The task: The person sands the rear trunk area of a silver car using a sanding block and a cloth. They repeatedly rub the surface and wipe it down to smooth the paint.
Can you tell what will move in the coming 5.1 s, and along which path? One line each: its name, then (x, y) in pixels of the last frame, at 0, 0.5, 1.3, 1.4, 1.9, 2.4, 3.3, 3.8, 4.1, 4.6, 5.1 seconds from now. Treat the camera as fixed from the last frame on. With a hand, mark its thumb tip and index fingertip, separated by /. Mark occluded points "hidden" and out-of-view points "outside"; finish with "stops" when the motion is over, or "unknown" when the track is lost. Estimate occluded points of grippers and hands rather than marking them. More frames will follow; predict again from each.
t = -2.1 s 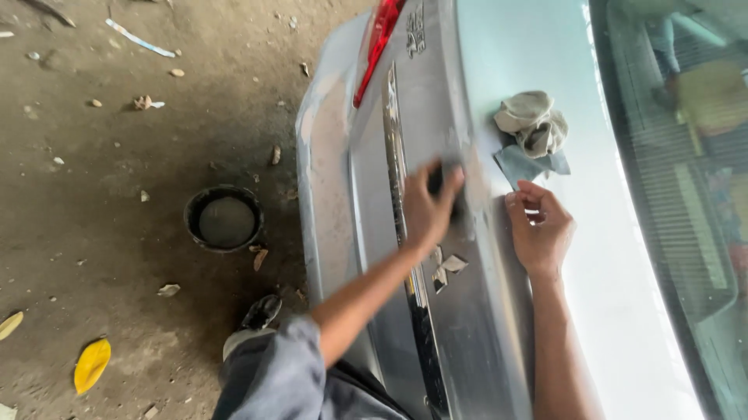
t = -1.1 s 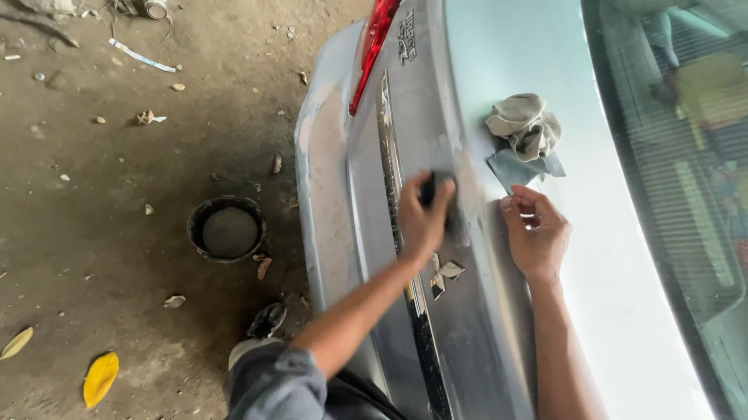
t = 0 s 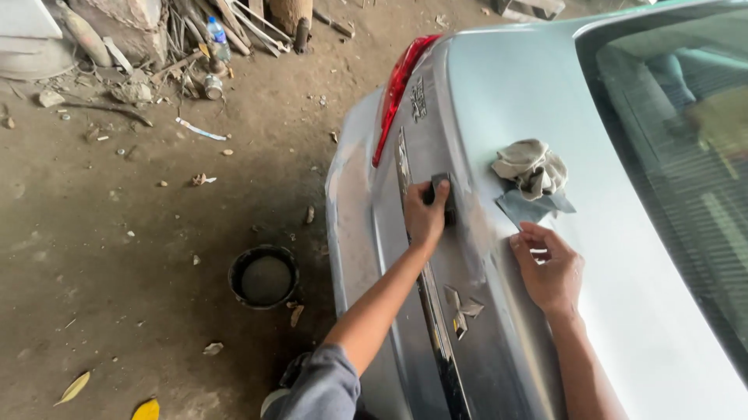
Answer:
black sanding block wrapped in sandpaper: (439, 198) (459, 255) (440, 202) (454, 239) (442, 200) (448, 231) (445, 196) (448, 226) (449, 222) (517, 244) (540, 231)
left hand: (449, 196)/(433, 198) (467, 229)/(445, 223) (452, 202)/(433, 204) (463, 231)/(440, 226) (457, 203)/(438, 209) (462, 212)/(441, 210) (460, 199)/(437, 198) (461, 211)/(439, 206) (460, 211)/(441, 205) (481, 232)/(476, 216) (497, 255)/(457, 213)
right hand: (516, 240)/(523, 227) (515, 235)/(522, 222) (512, 238)/(519, 225) (513, 235)/(520, 222) (512, 241)/(518, 227) (511, 239)/(518, 225) (510, 237)/(516, 226) (508, 238)/(516, 223) (508, 236)/(515, 222) (519, 244)/(529, 224) (540, 229)/(547, 217)

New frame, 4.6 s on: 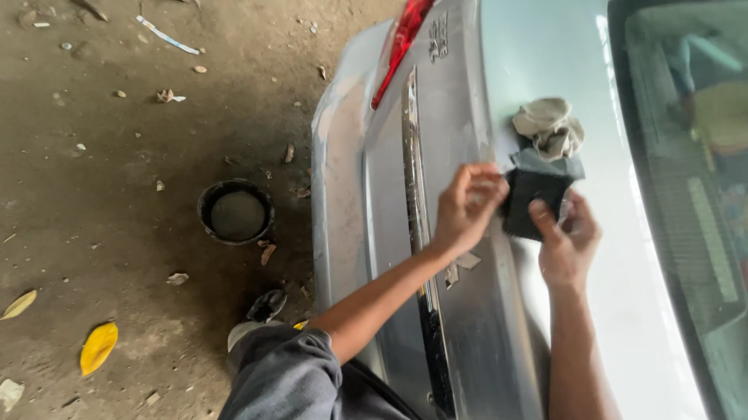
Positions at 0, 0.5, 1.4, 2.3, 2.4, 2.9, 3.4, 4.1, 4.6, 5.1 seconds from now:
black sanding block wrapped in sandpaper: (535, 203) (561, 192) (558, 187) (558, 187) (557, 187) (555, 185) (558, 186) (553, 184) (559, 184) (563, 184)
left hand: (502, 187)/(496, 172) (516, 212)/(474, 168) (497, 207)/(462, 166) (496, 180)/(461, 141) (496, 201)/(461, 159) (496, 166)/(460, 129) (499, 257)/(470, 200) (487, 192)/(454, 144) (504, 144)/(464, 114) (511, 165)/(470, 132)
right hand: (538, 203)/(550, 184) (562, 190)/(570, 179) (558, 187)/(566, 175) (559, 188)/(564, 176) (558, 186)/(563, 176) (556, 185)/(563, 173) (556, 186)/(563, 176) (552, 186)/(558, 175) (561, 183)/(563, 171) (565, 187)/(567, 175)

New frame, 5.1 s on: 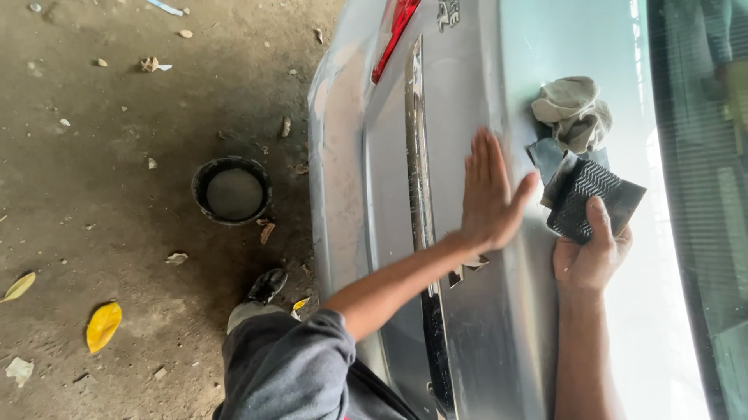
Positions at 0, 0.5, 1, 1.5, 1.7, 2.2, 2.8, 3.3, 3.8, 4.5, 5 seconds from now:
black sanding block wrapped in sandpaper: (591, 198) (589, 167) (601, 140) (553, 134) (534, 131) (487, 125) (417, 147) (429, 155) (420, 152) (416, 123) (417, 133)
left hand: (538, 178)/(490, 134) (534, 153)/(483, 122) (549, 227)/(508, 171) (554, 225)/(518, 178) unknown
right hand: (594, 202)/(597, 188) (595, 168)/(595, 152) (625, 123)/(631, 112) unknown

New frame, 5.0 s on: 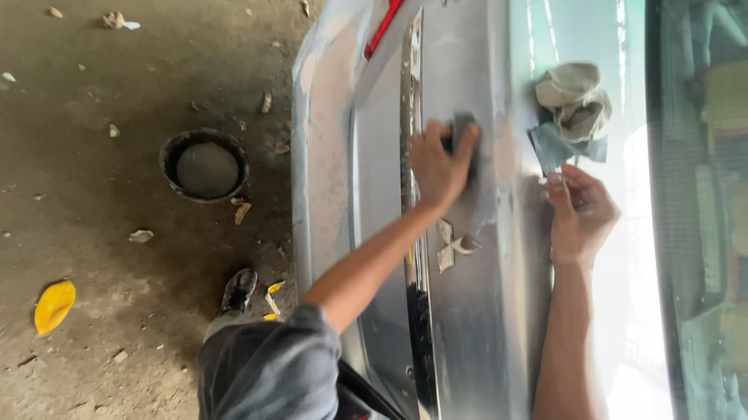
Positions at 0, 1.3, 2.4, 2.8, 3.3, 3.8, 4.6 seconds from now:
black sanding block wrapped in sandpaper: (460, 142) (473, 166) (474, 126) (473, 136) (489, 181) (575, 199) (590, 181)
left hand: (482, 136)/(453, 141) (493, 158)/(466, 154) (499, 116)/(469, 120) (492, 113)/(462, 115) (513, 162)/(475, 159) (538, 218)/(516, 187) (552, 194)/(501, 124)
right hand: (553, 181)/(563, 172) (555, 182)/(563, 172) (555, 181)/(564, 169) (561, 184)/(570, 170) (575, 184)/(582, 171) (610, 194)/(592, 192) (628, 182)/(616, 184)

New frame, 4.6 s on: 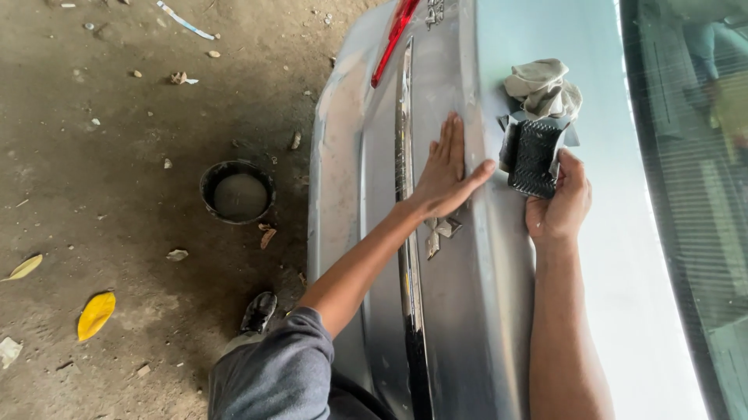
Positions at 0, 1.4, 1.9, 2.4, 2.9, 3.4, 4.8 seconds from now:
black sanding block wrapped in sandpaper: (534, 156) (537, 168) (529, 170) (515, 173) (522, 213) (512, 222) (582, 289)
left hand: (491, 164)/(454, 116) (490, 220)/(454, 164) (473, 160)/(440, 123) (448, 156)/(425, 121) (436, 130)/(416, 101) (432, 129)/(418, 105) (476, 140)/(476, 97)
right hand: (567, 154)/(556, 157) (566, 165)/(545, 149) (561, 167)/(543, 157) (545, 167)/(526, 156) (546, 215)/(526, 202) (537, 229)/(524, 210) (610, 307)/(600, 287)

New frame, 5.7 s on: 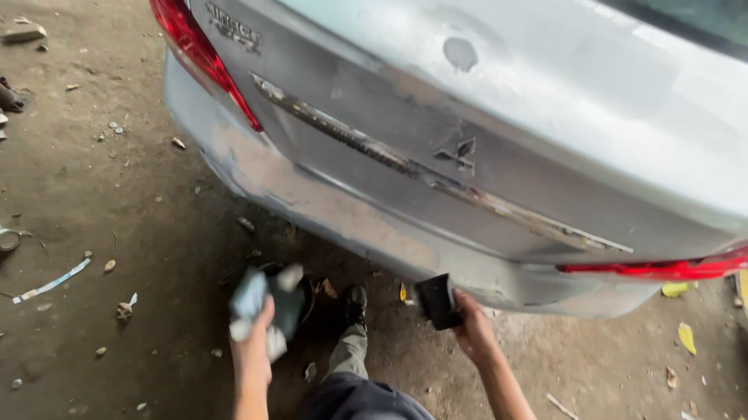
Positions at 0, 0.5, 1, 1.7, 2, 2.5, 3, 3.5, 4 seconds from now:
black sanding block wrapped in sandpaper: (438, 301) (315, 347) (310, 335) (319, 312) (317, 317) (283, 303) hidden hidden hidden
crumpled beige cloth: (269, 327) (269, 396) (247, 396) (286, 317) (297, 323) (280, 317) (281, 298) (272, 324) (260, 299)
blue-grey sandpaper sheet: (254, 296) (266, 409) (276, 382) hidden hidden hidden hidden hidden hidden
left hand: (271, 302)/(264, 296) outside/(273, 413) (264, 381)/(262, 377) (291, 327)/(281, 310) (294, 334)/(293, 323) (277, 314)/(281, 311) (290, 297)/(289, 307) (261, 314)/(270, 309) (270, 292)/(276, 296)
right hand: (462, 290)/(447, 292) (323, 339)/(319, 337) (311, 332)/(316, 336) (310, 316)/(324, 313) (309, 322)/(320, 311) (285, 301)/(282, 299) (282, 288)/(289, 285) (282, 301)/(284, 299) (267, 293)/(276, 288)

